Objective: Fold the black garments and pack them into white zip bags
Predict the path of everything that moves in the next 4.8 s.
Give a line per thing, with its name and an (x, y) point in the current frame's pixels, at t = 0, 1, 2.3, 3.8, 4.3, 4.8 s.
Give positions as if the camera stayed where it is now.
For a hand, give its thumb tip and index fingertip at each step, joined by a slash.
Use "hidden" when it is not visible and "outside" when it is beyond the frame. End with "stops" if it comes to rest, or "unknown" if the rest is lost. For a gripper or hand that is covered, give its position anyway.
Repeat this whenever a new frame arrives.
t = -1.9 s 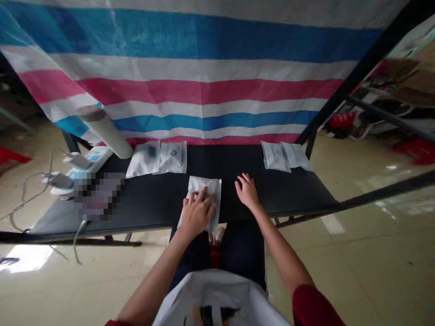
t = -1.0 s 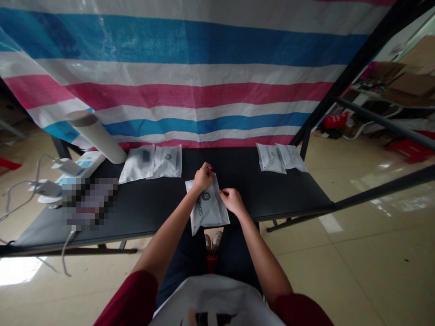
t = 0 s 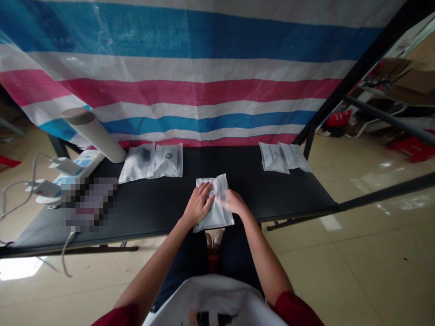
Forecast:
white zip bag: (213, 203) (217, 231) stops
black garment: hidden (216, 196) (211, 188) (205, 194) (197, 203) (201, 199)
left hand: (213, 196)/(214, 185) (210, 204)/(199, 181) (188, 199)/(189, 193) (186, 191)/(167, 178) (158, 194)/(151, 184) (198, 219)/(188, 194)
right hand: (215, 201)/(218, 201) (232, 190)/(231, 191) (234, 195)/(233, 189) (227, 213)/(225, 211) (231, 215)/(231, 215) (222, 217)/(230, 193)

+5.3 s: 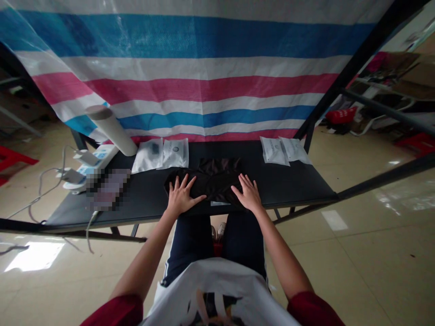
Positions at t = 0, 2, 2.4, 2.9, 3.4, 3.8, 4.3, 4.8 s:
right hand: (233, 188)/(238, 176) (250, 181)/(252, 176) (226, 187)/(235, 175) (225, 188)/(235, 175) unknown

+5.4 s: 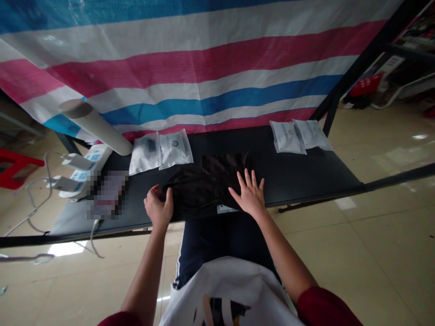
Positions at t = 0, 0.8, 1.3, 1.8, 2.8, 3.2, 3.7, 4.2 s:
black garment: (206, 187) (226, 186) (222, 191) (220, 184) (221, 178) (219, 177) (220, 187) (218, 191)
left hand: (171, 189)/(161, 186) (209, 185)/(205, 169) (199, 222)/(208, 202) (197, 203)/(196, 208) (200, 184)/(198, 173) (201, 184)/(199, 176) (195, 188)/(196, 189) (194, 195)/(194, 199)
right hand: (230, 189)/(238, 173) (271, 173)/(264, 171) (255, 220)/(241, 197) (252, 196)/(247, 196) (242, 176)/(240, 169) (242, 174)/(241, 164) (246, 179)/(240, 179) (247, 180)/(242, 183)

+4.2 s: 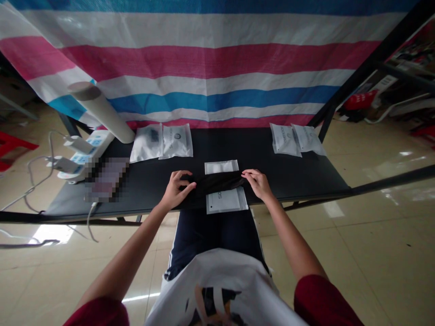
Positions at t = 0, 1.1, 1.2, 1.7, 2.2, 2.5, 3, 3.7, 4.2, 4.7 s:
white zip bag: (225, 191) (225, 191) (225, 191) (225, 191) (225, 191) (225, 191) (225, 191) (225, 191) (232, 192) (215, 184)
black garment: (217, 184) (226, 185) (227, 184) (225, 183) (225, 179) (223, 175) (220, 170) (222, 170) (228, 175) (248, 167)
left hand: (194, 185)/(193, 190) (232, 219)/(227, 203) (231, 225)/(225, 201) (216, 213)/(230, 200) (222, 190)/(221, 187) (221, 182)/(218, 174) (213, 175)/(213, 170) (218, 181)/(214, 177) (252, 206)/(250, 202) (229, 189)/(224, 187)
right hand: (245, 175)/(240, 178) (221, 164)/(219, 154) (220, 164)/(219, 154) (251, 170)/(248, 166) (255, 170)/(252, 169) (230, 199)/(224, 186) (224, 180)/(215, 175) (216, 168)/(218, 160) (219, 175)/(226, 172) (253, 161)/(251, 163)

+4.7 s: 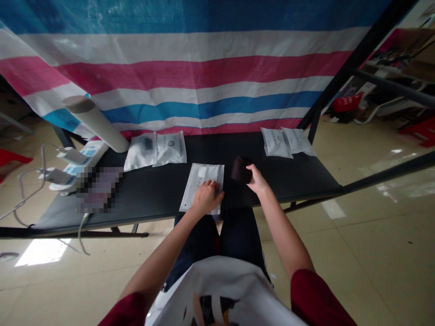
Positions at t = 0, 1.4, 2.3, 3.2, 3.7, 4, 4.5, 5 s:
white zip bag: (203, 187) (205, 188) (205, 186) (207, 187) (211, 191) (216, 191) (292, 153) (287, 131)
left hand: (222, 193)/(218, 191) (225, 185)/(223, 193) (223, 195)/(220, 184) (226, 206)/(228, 208) (231, 215)/(230, 210) (233, 226)/(232, 205) (219, 214)/(219, 204) (221, 214)/(221, 204)
right hand: (245, 164)/(243, 166) (215, 174)/(217, 175) (227, 177)/(224, 180) (224, 193)/(231, 191) (222, 166)/(225, 165) (225, 191)/(227, 190) (302, 152)/(305, 150) (284, 148)/(287, 149)

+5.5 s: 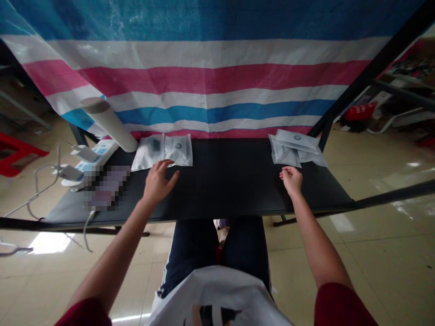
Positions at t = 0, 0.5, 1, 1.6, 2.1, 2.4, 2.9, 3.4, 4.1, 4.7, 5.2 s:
white zip bag: (178, 150) (183, 156) (206, 204) (205, 201) (209, 195) (211, 191) (211, 195) (213, 196) (213, 200) stops
black garment: hidden hidden hidden hidden hidden hidden hidden (245, 183) (218, 189) (221, 184) (222, 179)
left hand: (181, 175)/(178, 165) (195, 156)/(192, 150) (217, 182)/(211, 176) (217, 173)/(217, 173) (221, 168)/(220, 167) (216, 186)/(212, 173) (215, 195)/(210, 177) (222, 199)/(219, 182) (203, 188)/(191, 178) (199, 185)/(200, 182) (198, 184)/(203, 174)
right hand: (283, 171)/(282, 170) (282, 172)/(281, 170) (251, 170)/(250, 170) (220, 183)/(220, 187) (227, 210)/(226, 210) (231, 194)/(227, 191) (212, 193)/(216, 191) (249, 179)/(247, 179) (241, 187)/(249, 186) (250, 184)/(250, 187) (246, 181)/(246, 181)

